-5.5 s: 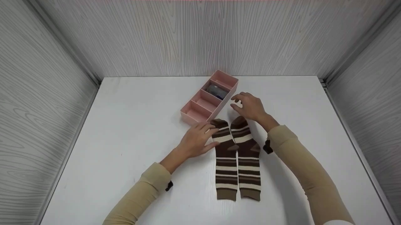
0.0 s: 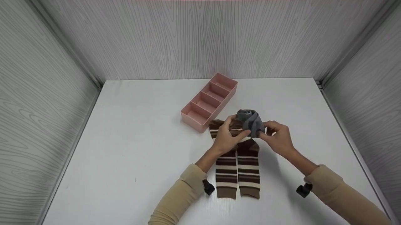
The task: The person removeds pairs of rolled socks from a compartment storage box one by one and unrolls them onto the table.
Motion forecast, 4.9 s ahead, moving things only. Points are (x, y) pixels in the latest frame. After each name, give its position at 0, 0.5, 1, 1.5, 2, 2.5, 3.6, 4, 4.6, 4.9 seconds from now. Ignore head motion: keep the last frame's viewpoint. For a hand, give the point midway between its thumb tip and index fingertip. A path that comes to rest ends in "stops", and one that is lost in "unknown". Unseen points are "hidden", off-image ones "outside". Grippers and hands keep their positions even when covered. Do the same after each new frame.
gray sock with blue label: hidden (255, 133) (263, 145) (269, 155) (274, 157) (278, 166) (277, 170) stops
gray sock with blue label: hidden (255, 133) (263, 145) (269, 155) (274, 157) (278, 166) (277, 169) stops

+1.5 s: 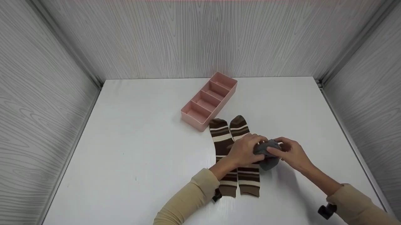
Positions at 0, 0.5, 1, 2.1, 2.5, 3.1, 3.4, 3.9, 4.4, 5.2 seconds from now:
gray sock with blue label: (268, 153) (274, 155) (277, 165) (276, 169) (276, 168) (275, 168) (274, 167) (274, 166) (274, 164) (273, 162)
gray sock with blue label: (268, 153) (274, 155) (277, 165) (276, 167) (276, 167) (275, 167) (274, 166) (274, 165) (274, 163) (273, 161)
left hand: (263, 144) (265, 150) (267, 158) (266, 157) (266, 155) (265, 153) (264, 152) (266, 149) (266, 145) (262, 142)
right hand: (266, 143) (273, 147) (279, 156) (277, 155) (276, 152) (277, 154) (276, 155) (277, 150) (275, 143) (277, 144)

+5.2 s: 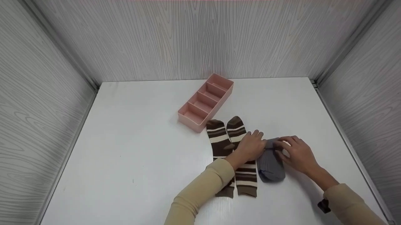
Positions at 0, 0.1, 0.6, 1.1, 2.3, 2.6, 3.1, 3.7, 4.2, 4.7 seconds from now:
gray sock with blue label: (271, 162) (271, 161) (271, 161) (271, 159) (271, 158) (270, 157) (270, 155) stops
left hand: (259, 142) (259, 141) (260, 139) (260, 139) (256, 130) (253, 129) (255, 133) (262, 158) (265, 172) (265, 172)
right hand: (274, 144) (273, 143) (270, 137) (268, 132) (266, 131) (265, 127) (264, 122) stops

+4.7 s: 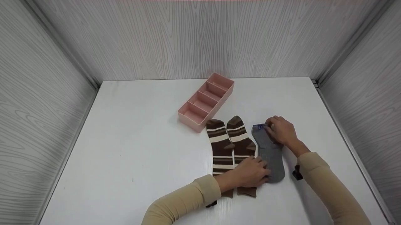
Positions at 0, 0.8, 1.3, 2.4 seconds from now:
gray sock with blue label: (271, 153) (272, 149) (280, 148) (292, 148)
left hand: (265, 173) (267, 170) (276, 172) (288, 172)
right hand: (264, 123) (268, 118) (277, 115) (289, 116)

